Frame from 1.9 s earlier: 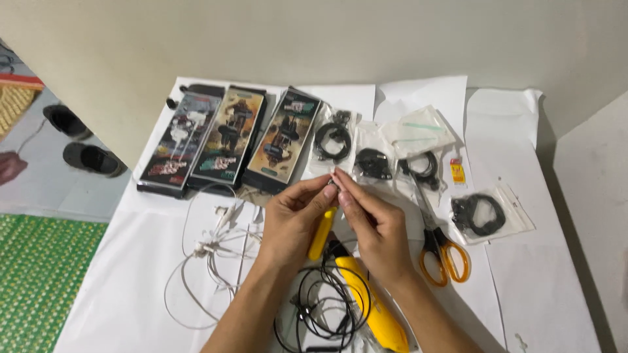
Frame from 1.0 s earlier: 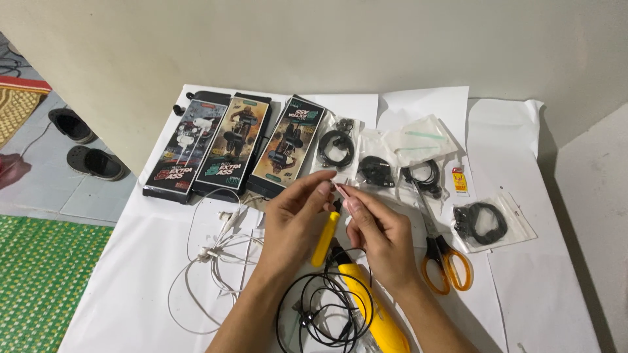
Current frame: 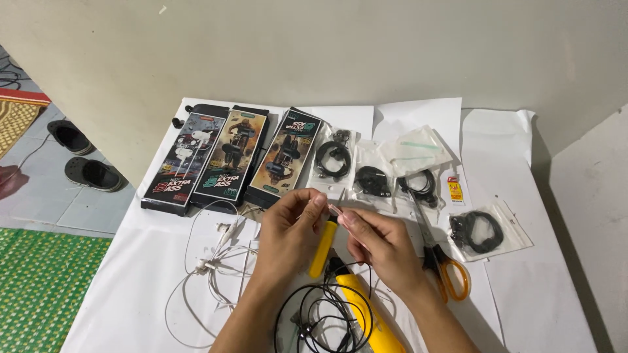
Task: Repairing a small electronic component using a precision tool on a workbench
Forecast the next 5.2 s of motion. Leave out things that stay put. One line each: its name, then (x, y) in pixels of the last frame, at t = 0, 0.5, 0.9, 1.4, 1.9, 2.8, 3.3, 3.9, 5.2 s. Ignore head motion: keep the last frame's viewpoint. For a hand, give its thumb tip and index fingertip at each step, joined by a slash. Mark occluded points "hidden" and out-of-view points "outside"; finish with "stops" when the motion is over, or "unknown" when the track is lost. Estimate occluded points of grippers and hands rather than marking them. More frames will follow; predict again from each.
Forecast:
pink precision tweezers: (339, 213) (338, 209) (344, 209) (361, 215) (341, 206) (340, 207) (340, 207) (341, 207) (345, 211)
left hand: (323, 197)/(328, 204) (311, 191)/(319, 198) (305, 189)/(329, 191) (338, 211)/(328, 181) (336, 212)/(322, 175) stops
right hand: (347, 219)/(330, 209) (349, 217)/(329, 213) (350, 215)/(331, 204) (360, 205)/(340, 194) (347, 218)/(336, 192) (342, 216)/(335, 194) (344, 218)/(336, 196) (343, 220)/(333, 194) (341, 225)/(337, 196)

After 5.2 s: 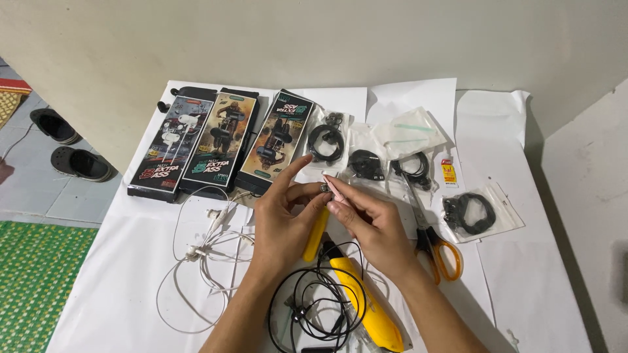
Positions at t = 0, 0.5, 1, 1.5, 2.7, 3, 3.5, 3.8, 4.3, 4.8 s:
black wired earbud: (326, 188) (331, 190) (344, 194) (335, 191) (315, 181) (314, 179) (328, 180) (326, 183) (330, 185) (337, 188)
pink precision tweezers: (337, 193) (350, 185) (364, 182) (365, 182) (357, 193) (357, 192) (337, 192) (344, 194) (343, 200) (352, 210)
left hand: (326, 197)/(307, 155) (330, 199)/(316, 161) (340, 211)/(347, 176) (335, 199)/(334, 182) (305, 180)/(318, 168) (307, 181)/(320, 164) (320, 187)/(329, 173) (318, 186)/(328, 175) (326, 191)/(334, 183) (331, 198)/(337, 185)
right hand: (333, 208)/(328, 179) (346, 197)/(341, 173) (351, 187)/(357, 209) (350, 191)/(345, 195) (337, 194)/(337, 203) (338, 197)/(336, 203) (335, 201)/(331, 164) (345, 194)/(332, 164) (343, 197)/(330, 168) (348, 194)/(334, 166)

